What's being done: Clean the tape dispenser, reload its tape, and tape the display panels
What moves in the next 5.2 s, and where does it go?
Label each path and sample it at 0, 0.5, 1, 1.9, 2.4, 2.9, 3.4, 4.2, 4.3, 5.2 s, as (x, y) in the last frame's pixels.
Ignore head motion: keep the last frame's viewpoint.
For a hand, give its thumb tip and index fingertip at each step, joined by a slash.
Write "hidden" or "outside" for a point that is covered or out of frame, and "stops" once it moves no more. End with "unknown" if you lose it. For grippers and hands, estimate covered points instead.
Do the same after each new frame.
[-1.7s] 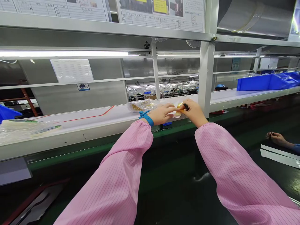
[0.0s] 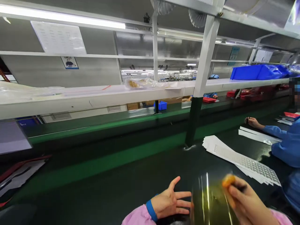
large yellow film sheet: (212, 201) (188, 207) (186, 191) (202, 178) (204, 173) (202, 171) (191, 190) (199, 186) (208, 187) (204, 174)
black tweezers: (221, 147) (227, 183) (235, 177) (224, 160) (229, 161) hidden hidden hidden hidden hidden
left hand: (173, 203)/(182, 177) (163, 211)/(162, 204) (150, 179)/(152, 185) (153, 188)/(159, 184) (153, 191)/(155, 179) stops
right hand: (224, 186)/(218, 188) (212, 183)/(219, 188) (220, 175)/(223, 182) (216, 161)/(221, 165) (220, 160)/(225, 163) (202, 174)/(199, 168) (207, 187)/(194, 182) (220, 213)/(209, 199) (224, 205)/(217, 198) (220, 173)/(206, 163)

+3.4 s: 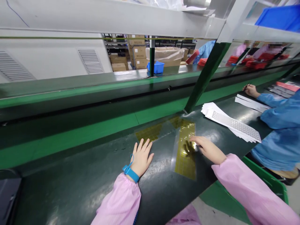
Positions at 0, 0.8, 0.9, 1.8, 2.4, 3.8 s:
large yellow film sheet: (186, 149) (193, 145) (199, 145) (195, 135) (201, 146) (184, 146)
partly used yellow film sheet: (157, 129) (157, 129) (157, 129) (157, 129) (157, 129) (153, 138)
left hand: (151, 153)/(152, 143) (151, 152)/(152, 143) (151, 152)/(152, 142) (151, 152)/(152, 143) (150, 152)/(152, 143) (154, 163)/(151, 152)
right hand: (201, 146)/(189, 143) (207, 163)/(199, 154) (211, 157)/(206, 152) (210, 134)/(199, 127) (196, 143)/(194, 139) (185, 149)/(174, 142)

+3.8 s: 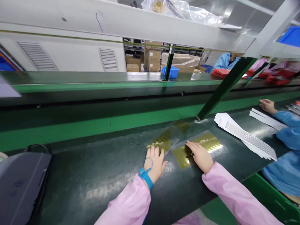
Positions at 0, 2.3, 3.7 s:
large yellow film sheet: (198, 149) hidden (204, 156)
partly used yellow film sheet: (168, 137) hidden (199, 132)
left hand: (166, 161)/(164, 150) (154, 211)/(152, 191) (128, 163)/(133, 152)

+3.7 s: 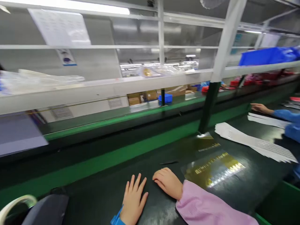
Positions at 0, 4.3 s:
right hand: (155, 181)/(153, 182) (7, 83)/(51, 91)

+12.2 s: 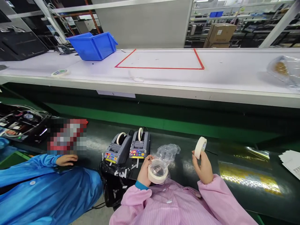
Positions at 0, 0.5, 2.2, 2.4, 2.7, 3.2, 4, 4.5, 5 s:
white tape rolls in plastic wrap: (158, 171) (158, 161) (169, 42) (185, 14) (165, 66) (159, 79) (158, 81) (156, 81) (155, 80)
left hand: (153, 162)/(150, 157) (146, 151)/(148, 144) (132, 169)/(140, 161) (133, 168)/(141, 161) (131, 170)/(140, 162) (135, 171)/(144, 163) (140, 181)/(147, 172) (139, 186)/(146, 176) (140, 183)/(146, 174)
right hand: (193, 156)/(190, 153) (158, 174)/(155, 171) (172, 55)/(172, 48) (182, 37)/(182, 30) (168, 72)/(169, 70) (161, 85)/(160, 83) (154, 83)/(154, 79) unknown

